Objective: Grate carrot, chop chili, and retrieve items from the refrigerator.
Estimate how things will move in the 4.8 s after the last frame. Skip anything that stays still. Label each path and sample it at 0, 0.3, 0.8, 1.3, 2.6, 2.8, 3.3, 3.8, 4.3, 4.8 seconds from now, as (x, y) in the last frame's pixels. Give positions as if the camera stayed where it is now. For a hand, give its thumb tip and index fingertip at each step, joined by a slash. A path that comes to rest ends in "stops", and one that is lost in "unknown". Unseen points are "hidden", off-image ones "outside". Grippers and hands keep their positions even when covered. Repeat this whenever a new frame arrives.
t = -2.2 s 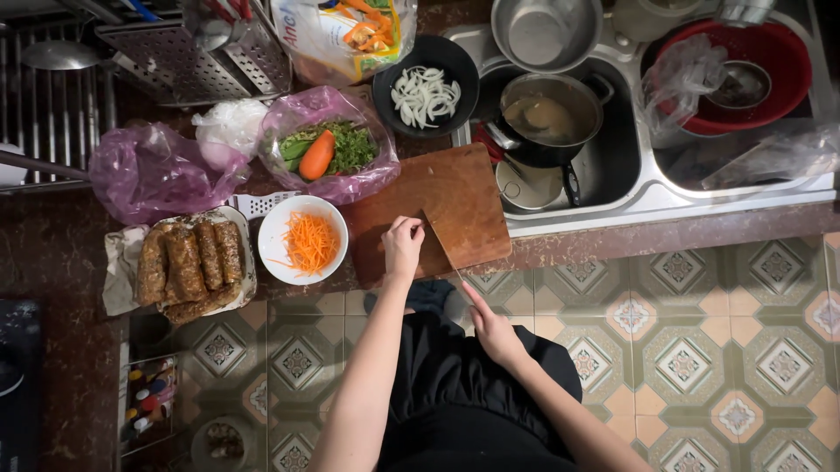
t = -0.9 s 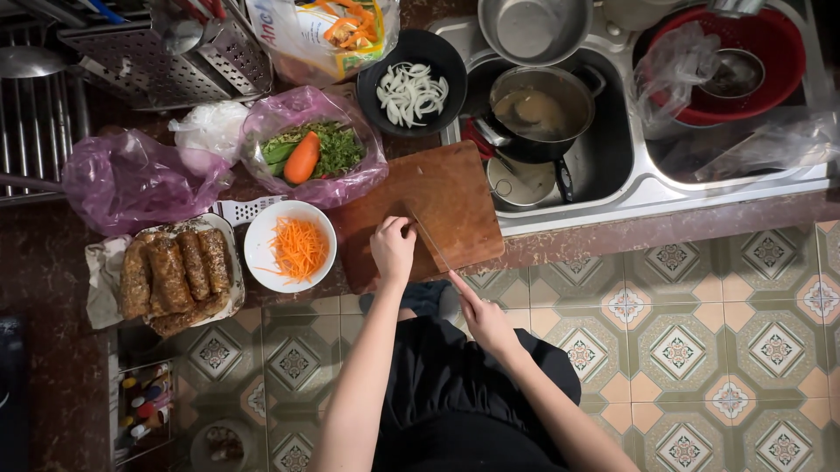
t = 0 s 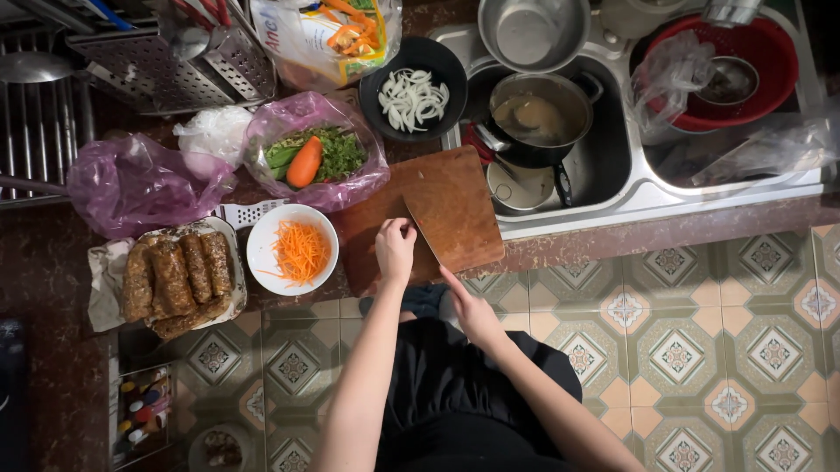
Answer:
kitchen knife: (430, 249) (445, 265) (443, 265) (434, 260) (438, 266) stops
right hand: (449, 297)/(444, 266) (463, 308)/(458, 277) (460, 310)/(456, 278) (454, 308)/(449, 277) (459, 312)/(455, 282) stops

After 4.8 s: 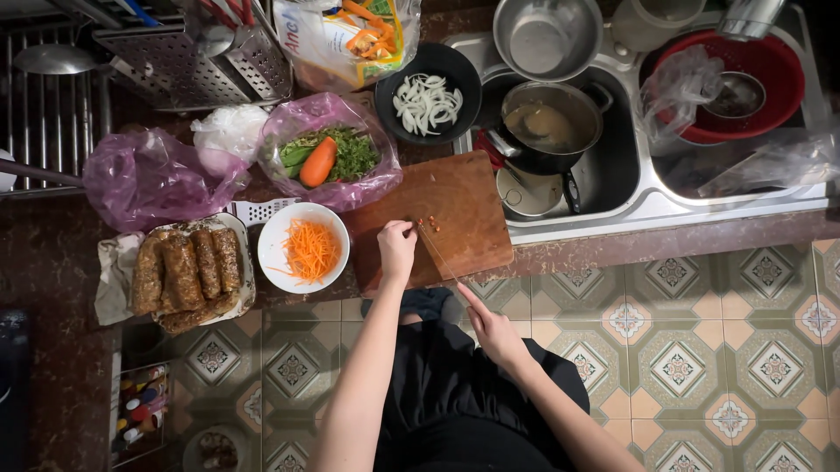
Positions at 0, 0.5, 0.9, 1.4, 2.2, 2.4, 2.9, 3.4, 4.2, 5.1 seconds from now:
kitchen knife: (448, 267) (433, 257) (453, 268) (444, 265) (441, 267) (441, 261) (438, 267) (446, 267) (432, 256) (446, 274)
right hand: (468, 311)/(463, 282) (454, 301)/(450, 272) (473, 312)/(470, 282) (465, 311)/(459, 281) (462, 312)/(458, 282) (460, 307)/(456, 276) (458, 310)/(452, 280) (468, 317)/(463, 286) (454, 300)/(447, 271) (466, 314)/(459, 284)

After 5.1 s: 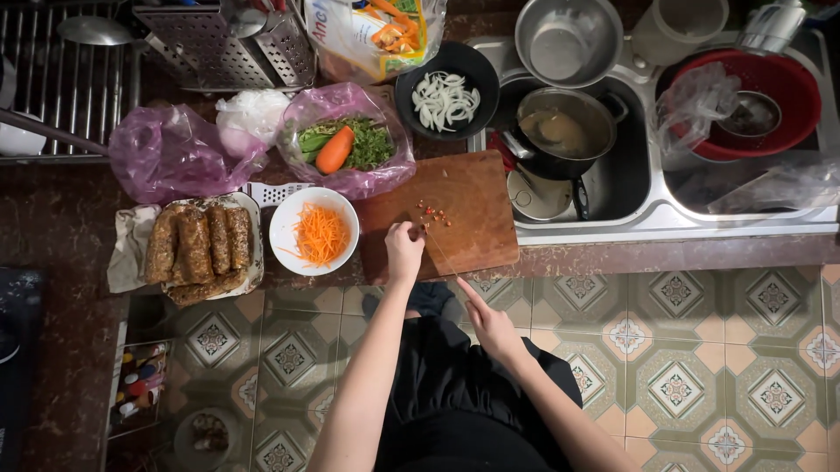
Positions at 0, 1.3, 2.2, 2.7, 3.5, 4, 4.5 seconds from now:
kitchen knife: (450, 266) (437, 254) (476, 270) (501, 266) (455, 254) (445, 251) (443, 249)
left hand: (421, 232)/(417, 227) (418, 229)/(412, 230) (431, 218)/(405, 197) (416, 214)/(415, 206) (432, 233)/(414, 194) stops
right hand: (467, 307)/(462, 277) (455, 296)/(450, 268) (507, 313)/(496, 287) (509, 315)/(511, 287) (464, 289)/(463, 269) (453, 287)/(452, 268) (451, 287)/(451, 270)

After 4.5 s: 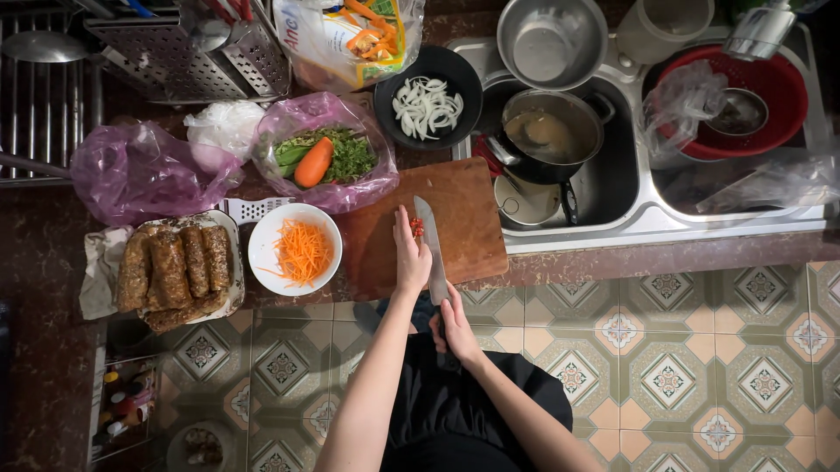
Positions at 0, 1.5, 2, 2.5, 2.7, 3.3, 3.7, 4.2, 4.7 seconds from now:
kitchen knife: (434, 262) (295, 276) (294, 278) (376, 272) (415, 260) (473, 266) hidden hidden hidden
chopped red chili pieces: (417, 227) (278, 249) (277, 257) hidden hidden hidden hidden hidden hidden
left hand: (422, 241)/(400, 206) (269, 256)/(265, 238) (287, 267)/(265, 252) (264, 269)/(268, 242) (275, 264)/(278, 251) (475, 244)/(478, 214) outside outside outside
right hand: (444, 301)/(444, 282) (337, 308)/(328, 274) (337, 310)/(330, 275) (424, 300)/(404, 276) (463, 287)/(437, 263) (607, 306)/(624, 280) outside outside outside

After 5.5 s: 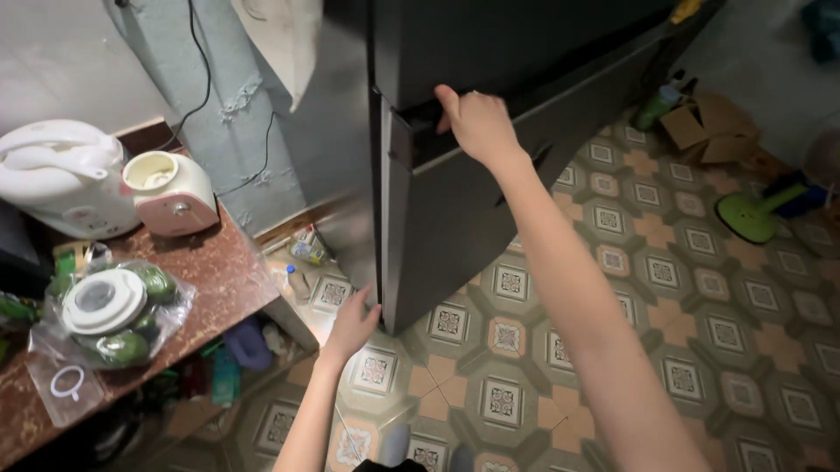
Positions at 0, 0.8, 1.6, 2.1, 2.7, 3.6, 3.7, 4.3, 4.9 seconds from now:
refrigerator door: (505, 184) (697, 273) (716, 256) stops
clear plastic bag of limes: hidden (585, 290) (609, 300) (597, 310) (594, 313) (601, 321) (604, 321) (607, 337) (600, 326)
left hand: (379, 310)/(370, 287) (560, 320)/(558, 315) (593, 299)/(590, 298) (592, 340)/(588, 337) (606, 349)/(604, 341) (602, 353)/(603, 343) (606, 358)/(609, 346) (609, 361)/(624, 361) (599, 333)/(613, 328)
right hand: (449, 88)/(443, 129) outside (626, 293)/(622, 274) (613, 295)/(613, 292) (601, 300)/(598, 298) (597, 302)/(604, 299) (597, 294)/(604, 290) (591, 327)/(592, 332) (598, 334)/(597, 334)

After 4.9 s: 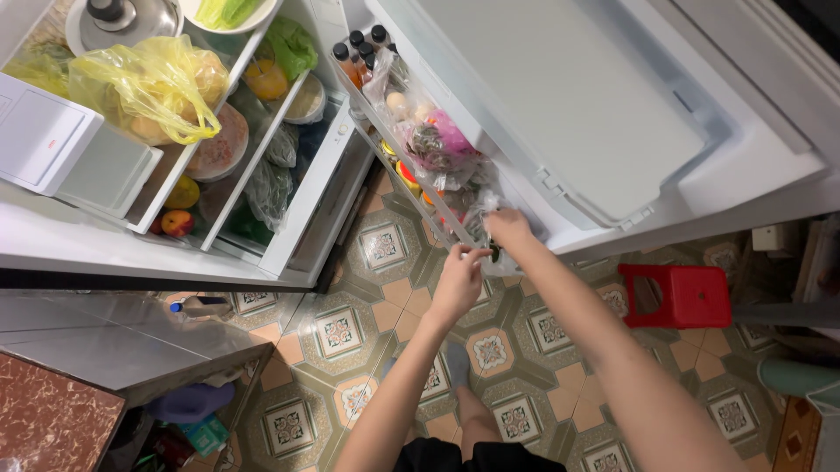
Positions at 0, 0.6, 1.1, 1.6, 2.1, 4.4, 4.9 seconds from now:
clear plastic bag of limes: (488, 236) (493, 251) (478, 239) (481, 256) (481, 256) hidden hidden
green lime: (492, 250) (456, 250) (429, 255) (403, 252) (349, 269) hidden hidden
green lime: hidden hidden (488, 227) (492, 249) (372, 287) hidden hidden
white plate of cucumbers: (230, 8) (230, 8) (230, 8) (230, 8) (230, 8) outside (213, 2)
left hand: (480, 266)/(493, 252) (447, 236)/(465, 244) (416, 243)/(434, 247) (389, 250)/(401, 241) (322, 270)/(359, 255) unknown
right hand: (498, 230)/(497, 229) (500, 242)/(494, 241) (491, 264)/(485, 256) (493, 268)/(493, 236) (387, 316)/(348, 259) (187, 22)/(186, 12) outside

